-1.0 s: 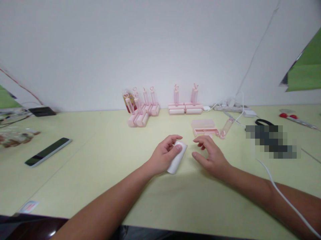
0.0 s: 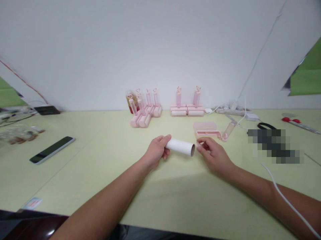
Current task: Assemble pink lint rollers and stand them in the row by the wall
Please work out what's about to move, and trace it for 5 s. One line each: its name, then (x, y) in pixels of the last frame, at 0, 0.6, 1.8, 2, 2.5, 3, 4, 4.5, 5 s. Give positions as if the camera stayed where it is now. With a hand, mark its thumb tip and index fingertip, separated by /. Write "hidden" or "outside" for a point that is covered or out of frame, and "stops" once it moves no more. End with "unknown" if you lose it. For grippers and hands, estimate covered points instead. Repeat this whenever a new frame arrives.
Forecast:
white adhesive roll: (180, 147) (183, 148) (180, 141) (180, 141) (178, 141) (171, 139) (181, 145) (183, 147) (189, 156)
round pink end plug: (199, 145) (197, 147) (192, 139) (193, 140) (191, 139) (181, 140) (194, 150) (195, 151) hidden
pink roller bracket: (208, 134) (208, 134) (208, 134) (208, 134) (200, 144) (181, 162) (182, 156) (184, 156) (186, 166)
left hand: (171, 136)/(168, 143) (174, 143)/(174, 143) (171, 138)/(172, 140) (171, 138)/(171, 139) (169, 138)/(171, 138) (163, 134)/(166, 134) (171, 134)/(171, 137) (173, 137)/(170, 140) (181, 143)/(178, 147)
right hand: (199, 148)/(197, 144) (200, 153)/(198, 146) (199, 148)/(199, 137) (196, 148)/(197, 136) (195, 155)/(194, 154) (199, 160)/(192, 159) (193, 161)/(195, 153) (194, 159)/(197, 150) (190, 168)/(190, 147)

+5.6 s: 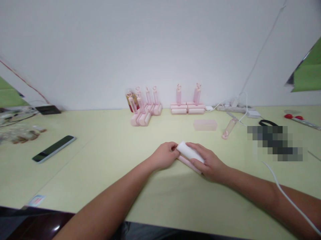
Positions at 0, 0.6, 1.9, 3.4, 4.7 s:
white adhesive roll: (190, 153) (189, 152) (194, 159) (193, 149) (170, 151)
pink roller bracket: (189, 164) (183, 159) (185, 161) (184, 149) (177, 152)
left hand: (179, 153)/(181, 154) (177, 149)/(176, 151) (191, 168)/(185, 160) (186, 156)/(185, 145) (179, 142)/(176, 137)
right hand: (193, 160)/(186, 145) (195, 161)/(186, 147) (190, 170)/(187, 156) (192, 157)/(190, 146) (205, 139)/(204, 137)

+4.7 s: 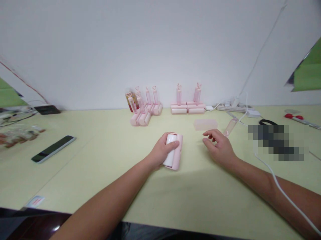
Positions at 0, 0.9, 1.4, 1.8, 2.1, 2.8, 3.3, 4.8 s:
white adhesive roll: (170, 151) (169, 149) (171, 150) (174, 154) (174, 154) (178, 154) (164, 143) (169, 139)
pink roller bracket: (177, 152) (175, 151) (178, 152) (181, 156) (181, 157) (185, 156) (172, 143) (173, 141)
clear pink handle tube: (231, 126) (210, 144) (198, 154) (196, 159) (196, 159) (199, 157) (190, 142) (189, 147)
left hand: (179, 142)/(176, 137) (177, 143)/(173, 137) (180, 144)/(177, 136) (184, 149)/(180, 139) (184, 149)/(180, 139) (189, 151)/(182, 139) (174, 138)/(169, 132) (183, 151)/(180, 146)

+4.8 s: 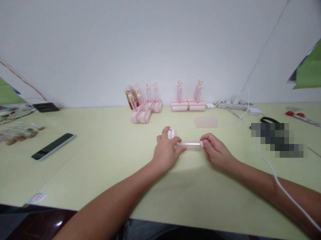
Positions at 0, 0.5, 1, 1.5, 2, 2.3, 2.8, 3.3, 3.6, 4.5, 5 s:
white adhesive roll: (170, 137) (171, 136) (169, 132) (175, 125) (186, 126) (195, 135) (191, 138) (192, 139) (192, 139) hidden hidden
pink roller bracket: (174, 138) (175, 137) (175, 135) (183, 129) (182, 134) (188, 141) (185, 142) (185, 144) (185, 143) (187, 143) (193, 135)
clear pink handle tube: (190, 144) (191, 144) (190, 140) (193, 135) (179, 141) (181, 145) (179, 145) (178, 146) (178, 146) (182, 147) (183, 137)
pink heart-loop handle cap: hidden (205, 145) (204, 140) (202, 141) hidden hidden hidden hidden hidden hidden (171, 138)
translucent pink roller cover: (207, 123) (207, 123) (207, 123) (207, 123) (207, 123) (208, 127) (202, 130) (199, 134) (199, 135) (195, 139) (199, 133)
left hand: (184, 148)/(181, 143) (185, 149)/(182, 143) (185, 144)/(182, 136) (186, 147)/(185, 127) (186, 145)/(184, 140) (188, 150)/(189, 146) (184, 149)/(185, 144) (184, 149)/(185, 147) (184, 150)/(186, 146) (187, 153)/(188, 148) (169, 128)/(183, 134)

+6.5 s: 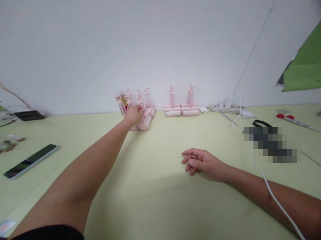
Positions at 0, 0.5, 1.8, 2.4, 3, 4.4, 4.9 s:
pink lint roller with heart handle: (173, 106) (173, 106) (171, 112) (177, 140) (172, 137) (156, 143) (152, 143)
translucent pink roller cover: (173, 114) (173, 114) (175, 122) (195, 145) (195, 145) (166, 130) (165, 130)
white adhesive roll: hidden hidden hidden hidden (187, 143) (173, 151) (168, 152)
left hand: (145, 110)/(142, 112) (149, 107)/(144, 103) (175, 116)/(171, 119) (185, 142)/(185, 143) (179, 137)/(178, 139) (164, 142)/(165, 144) (159, 140)/(161, 145)
right hand: (188, 163)/(183, 156) (188, 163)/(183, 157) (189, 156)/(185, 151) (194, 149)/(192, 140) (192, 154)/(189, 142) (186, 143)/(181, 135) (171, 132)/(167, 125)

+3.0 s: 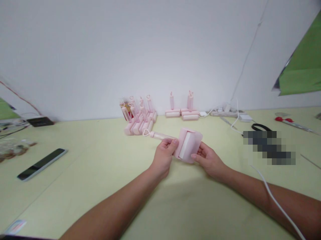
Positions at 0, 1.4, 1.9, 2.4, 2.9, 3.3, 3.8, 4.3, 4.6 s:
pink lint roller with heart handle: (172, 141) (159, 145) (156, 145) (155, 145) (154, 145) (158, 146) (157, 161) (159, 164) (160, 166)
translucent pink roller cover: (194, 147) (166, 134) (166, 134) (166, 131) (165, 132) (163, 133) stops
white adhesive roll: (187, 146) (173, 153) (169, 154) (168, 154) (167, 153) (174, 149) (175, 155) (169, 167) (168, 171)
left hand: (179, 140)/(178, 143) (165, 145)/(166, 147) (160, 144)/(163, 148) (161, 144)/(163, 148) (158, 143)/(161, 147) (163, 146)/(165, 146) (174, 163)/(173, 154) (171, 159)/(166, 162) (168, 161)/(163, 166)
right hand: (191, 156)/(189, 145) (186, 146)/(181, 138) (172, 136)/(168, 129) (168, 133)/(171, 129) (168, 134)/(168, 129) (175, 146)/(169, 145) (171, 163)/(171, 152) (164, 178)/(164, 168) (162, 183)/(161, 170)

